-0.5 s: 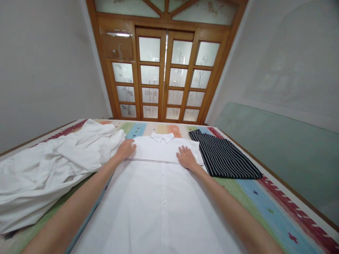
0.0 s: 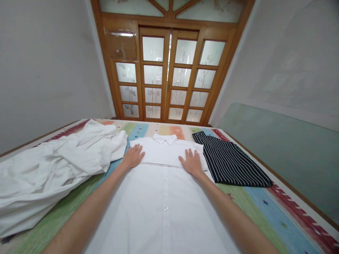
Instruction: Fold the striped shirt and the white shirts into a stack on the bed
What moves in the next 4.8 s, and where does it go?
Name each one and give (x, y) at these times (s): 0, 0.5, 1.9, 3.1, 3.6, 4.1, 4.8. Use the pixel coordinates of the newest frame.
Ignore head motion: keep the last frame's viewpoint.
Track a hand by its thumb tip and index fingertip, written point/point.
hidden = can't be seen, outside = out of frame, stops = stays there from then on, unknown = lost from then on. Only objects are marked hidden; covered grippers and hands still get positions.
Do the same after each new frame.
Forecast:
white collared button-up shirt: (165, 192) (165, 192) (165, 185) (165, 184) (166, 187) (165, 189) (166, 191)
left hand: (143, 154)/(143, 148) (144, 151)/(141, 148) (132, 138)/(131, 143) (140, 138)/(135, 140) (131, 139)/(133, 137) (145, 153)/(142, 148) (148, 158)/(150, 152)
right hand: (180, 157)/(187, 150) (178, 160)/(180, 151) (191, 148)/(191, 150) (183, 151)/(183, 147) (183, 151)/(183, 147) (185, 151)/(184, 148) (180, 156)/(181, 150)

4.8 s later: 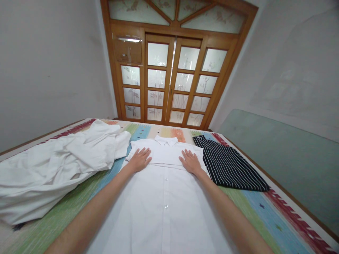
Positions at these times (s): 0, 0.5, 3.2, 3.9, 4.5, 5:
white collared button-up shirt: (166, 190) (166, 194) (165, 196) stops
left hand: (150, 159)/(152, 152) (145, 162)/(144, 162) unknown
right hand: (180, 158)/(182, 152) (181, 164)/(182, 156) (178, 163)/(174, 156) (192, 159)/(187, 155) (192, 166)/(189, 159) (193, 166)/(186, 157)

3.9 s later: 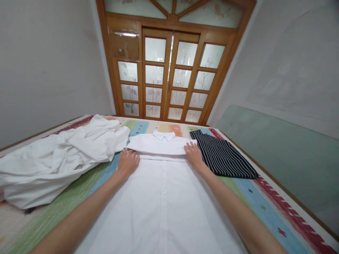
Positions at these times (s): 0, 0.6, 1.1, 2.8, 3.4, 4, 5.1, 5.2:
white collared button-up shirt: (163, 186) (163, 187) (163, 187) (163, 179) (162, 180) (163, 183) stops
left hand: (138, 156)/(136, 156) (134, 154)/(133, 156) (128, 152)/(131, 153) (136, 137)/(132, 140) (137, 140)/(133, 136) (145, 152)/(143, 145) (143, 157)/(144, 151) (142, 157)/(144, 151)
right hand: (188, 151)/(183, 148) (188, 158)/(186, 152) (189, 158)/(183, 150) (175, 154)/(176, 148) (175, 154)/(179, 147) (175, 154)/(181, 147) (178, 155)/(183, 149) (180, 154)/(183, 150)

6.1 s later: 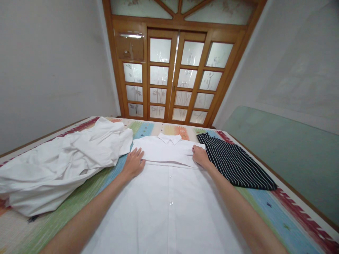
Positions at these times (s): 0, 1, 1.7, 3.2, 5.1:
white collared button-up shirt: (169, 190) (169, 192) (169, 193) (169, 194) (169, 220)
left hand: (143, 160)/(144, 153) (144, 160)/(148, 157) (145, 160)/(148, 156) (145, 160)/(145, 153) (108, 210)/(110, 204)
right hand: (195, 151)/(193, 151) (180, 163)/(176, 158) (180, 160)/(175, 160) (188, 162)/(188, 155) (238, 227)/(232, 222)

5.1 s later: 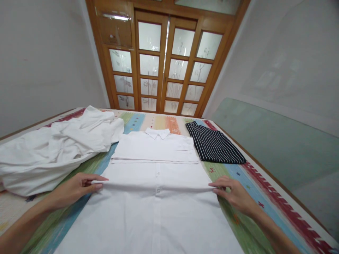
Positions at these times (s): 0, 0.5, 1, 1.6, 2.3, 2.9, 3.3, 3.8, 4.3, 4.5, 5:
white collared button-up shirt: (158, 189) (158, 186) (158, 187) (157, 185) (157, 175) (156, 165) (156, 164) (156, 165) stops
left hand: (104, 186)/(105, 183) (106, 171)/(104, 175) (113, 168)/(107, 172) (106, 174)/(98, 174) (106, 163)/(104, 160) (105, 161)/(105, 158) (102, 186)/(98, 185) (105, 185)/(96, 189) (96, 201)/(90, 203) (96, 198)/(96, 191) (102, 174)/(109, 170)
right hand: (212, 189)/(208, 187) (213, 175)/(210, 178) (206, 168)/(204, 169) (203, 174)/(204, 170) (205, 166)/(203, 167) (204, 160)/(201, 155) (205, 178)/(208, 170) (206, 181)/(208, 167) (209, 188)/(209, 176) (209, 186)/(210, 171) (205, 172)/(201, 166)

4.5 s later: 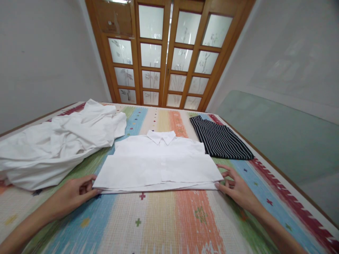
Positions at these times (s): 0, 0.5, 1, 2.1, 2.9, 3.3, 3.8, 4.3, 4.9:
left hand: (101, 193)/(100, 186) (105, 169)/(113, 165) (114, 152)/(113, 151) (111, 181)/(99, 190) (102, 200)/(88, 204) (106, 197)/(89, 204) (127, 194)/(128, 187) (150, 186)/(159, 176) (155, 183)/(162, 173)
right hand: (215, 182)/(216, 167) (211, 167)/(207, 162) (204, 148)/(204, 149) (212, 175)/(221, 182) (213, 190)/(225, 196) (214, 189)/(227, 196) (195, 198)/(187, 184) (172, 191)/(166, 173) (168, 178)/(163, 167)

